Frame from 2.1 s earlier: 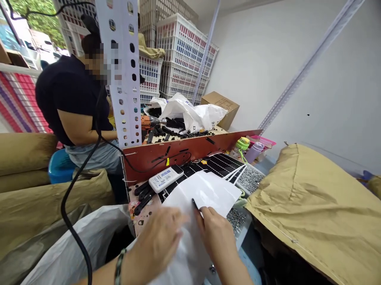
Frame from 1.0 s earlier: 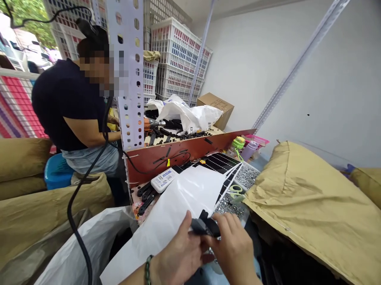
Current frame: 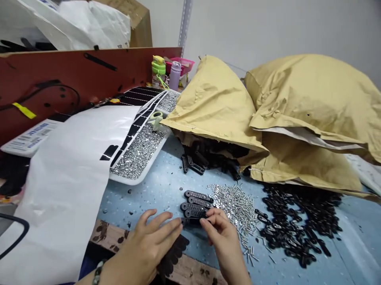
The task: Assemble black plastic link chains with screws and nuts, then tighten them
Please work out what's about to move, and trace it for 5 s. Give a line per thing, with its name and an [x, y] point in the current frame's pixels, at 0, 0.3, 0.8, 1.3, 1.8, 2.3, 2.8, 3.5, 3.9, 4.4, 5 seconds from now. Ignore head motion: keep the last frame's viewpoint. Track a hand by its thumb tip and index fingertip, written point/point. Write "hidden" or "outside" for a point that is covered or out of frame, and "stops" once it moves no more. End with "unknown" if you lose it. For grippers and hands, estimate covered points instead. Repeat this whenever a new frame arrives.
bunch of black adhesive strips: [173, 255] [176, 250] [182, 241] [179, 238] [185, 240] [189, 237] [190, 237] [169, 227] [177, 231] stops
left hand: [157, 241]/[185, 226] [167, 235]/[189, 224] [169, 235]/[191, 221] [167, 228]/[191, 212] [174, 231]/[194, 214] [187, 225]/[198, 211] [181, 226]/[198, 212] [174, 217]/[190, 205] [163, 228]/[188, 208] [170, 224]/[189, 206] [171, 222]/[191, 207]
right hand: [203, 215]/[206, 228] [198, 215]/[201, 229] [197, 216]/[207, 227] [208, 213]/[207, 222] [203, 208]/[202, 221] [202, 209]/[203, 222] [201, 208]/[202, 219] [201, 221]/[196, 225] [198, 202]/[199, 215] stops

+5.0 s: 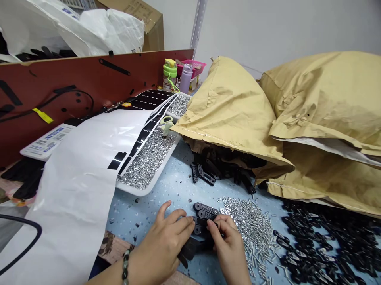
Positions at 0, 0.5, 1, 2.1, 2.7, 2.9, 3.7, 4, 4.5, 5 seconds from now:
bunch of black adhesive strips: [188, 250] [189, 249] [192, 247] [192, 245] [184, 230] [188, 248] [196, 238] [192, 220] [189, 236] [189, 235]
left hand: [179, 241]/[201, 224] [177, 241]/[200, 225] [181, 240]/[203, 222] [184, 239]/[208, 228] [188, 231]/[206, 212] [187, 228]/[207, 213] [196, 230]/[215, 215] [193, 219]/[214, 203] [191, 227]/[206, 208] [193, 226]/[207, 207]
right hand: [210, 219]/[211, 235] [209, 219]/[211, 237] [209, 220]/[210, 236] [212, 238]/[206, 229] [222, 237]/[219, 244] [226, 215]/[224, 225] [215, 211]/[222, 219] [211, 223]/[204, 222] [217, 200]/[218, 214] [216, 201]/[217, 213]

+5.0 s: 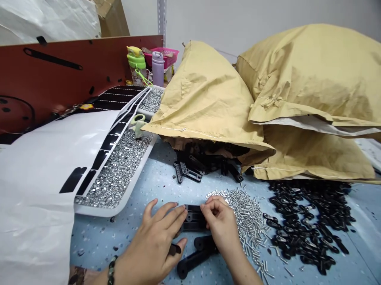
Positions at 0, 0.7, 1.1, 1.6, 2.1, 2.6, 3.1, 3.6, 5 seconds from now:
bunch of black adhesive strips: [174, 249] [180, 242] [176, 247] hidden hidden hidden hidden hidden hidden
bunch of black plastic link arms: [195, 226] [195, 226] [203, 232] [193, 231] [198, 231] [198, 234] [187, 232] [190, 235] hidden
left hand: [179, 236]/[192, 211] [185, 231]/[195, 210] [191, 270]/[188, 204] [180, 248]/[193, 203] [182, 244]/[189, 205] [184, 245]/[196, 204] [182, 244]/[197, 205] [183, 256]/[192, 212] [155, 270]/[186, 225]
right hand: [202, 202]/[204, 215] [200, 204]/[207, 211] [223, 250]/[219, 233] [198, 243]/[196, 215] [217, 241]/[206, 236] [215, 243]/[209, 234] [194, 236]/[196, 212] [226, 262]/[218, 222] [165, 274]/[149, 262]

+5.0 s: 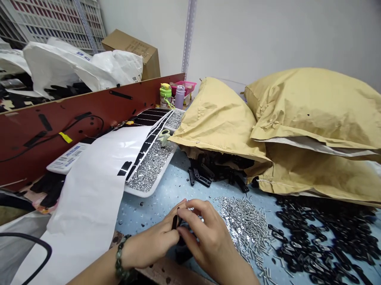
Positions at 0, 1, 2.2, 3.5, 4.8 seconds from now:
left hand: [177, 229]/[199, 205] [168, 274]/[189, 264] [173, 274]/[192, 247] [181, 259]/[190, 233] [174, 255]/[192, 231]
right hand: [186, 227]/[177, 215] [199, 245]/[202, 255] [199, 228]/[204, 239] [203, 219]/[205, 228] [199, 219]/[204, 229]

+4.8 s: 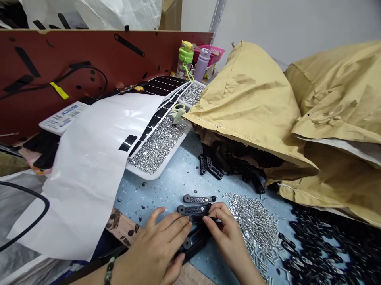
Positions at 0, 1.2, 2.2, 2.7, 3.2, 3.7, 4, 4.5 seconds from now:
white glossy backing sheet: [88, 174] [88, 174] [88, 174] [88, 174] [107, 165] [120, 167] [113, 163] [108, 176]
second bunch of black plastic link arms: [196, 222] [196, 222] [197, 217] [193, 218] [188, 219] stops
pair of black adhesive strips: [127, 142] [127, 142] [127, 142] [127, 142] [137, 158] [150, 158] [173, 140] [167, 196]
left hand: [173, 247]/[196, 226] [173, 244]/[197, 227] [191, 238]/[199, 223] [81, 166]/[67, 141] [118, 175]/[119, 153] [122, 179]/[133, 162] [118, 183]/[126, 160] [158, 197]/[175, 198]
right hand: [205, 214]/[210, 226] [205, 214]/[207, 223] [214, 230]/[210, 215] [138, 170]/[133, 151] [129, 165]/[131, 144] [135, 160]/[141, 146] [157, 141]/[163, 138] [180, 199]/[175, 186]

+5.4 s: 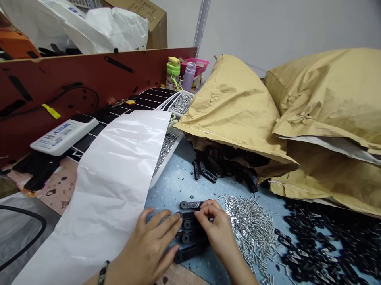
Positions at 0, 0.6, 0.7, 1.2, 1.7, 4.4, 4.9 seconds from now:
pair of black adhesive strips: [188, 215] [192, 215] [192, 213] [191, 206] [194, 204] hidden hidden
black plastic link piece: hidden hidden hidden hidden hidden [204, 180] [194, 218]
left hand: [172, 237]/[187, 221] [176, 237]/[191, 219] [178, 238]/[193, 225] [175, 223]/[191, 206] [178, 223]/[193, 205] [117, 224]/[123, 198] unknown
right hand: [197, 208]/[198, 219] [196, 219]/[198, 212] [190, 229]/[185, 227] [196, 200]/[195, 204] [200, 203]/[207, 196] [208, 182]/[204, 177] [201, 226]/[197, 211]

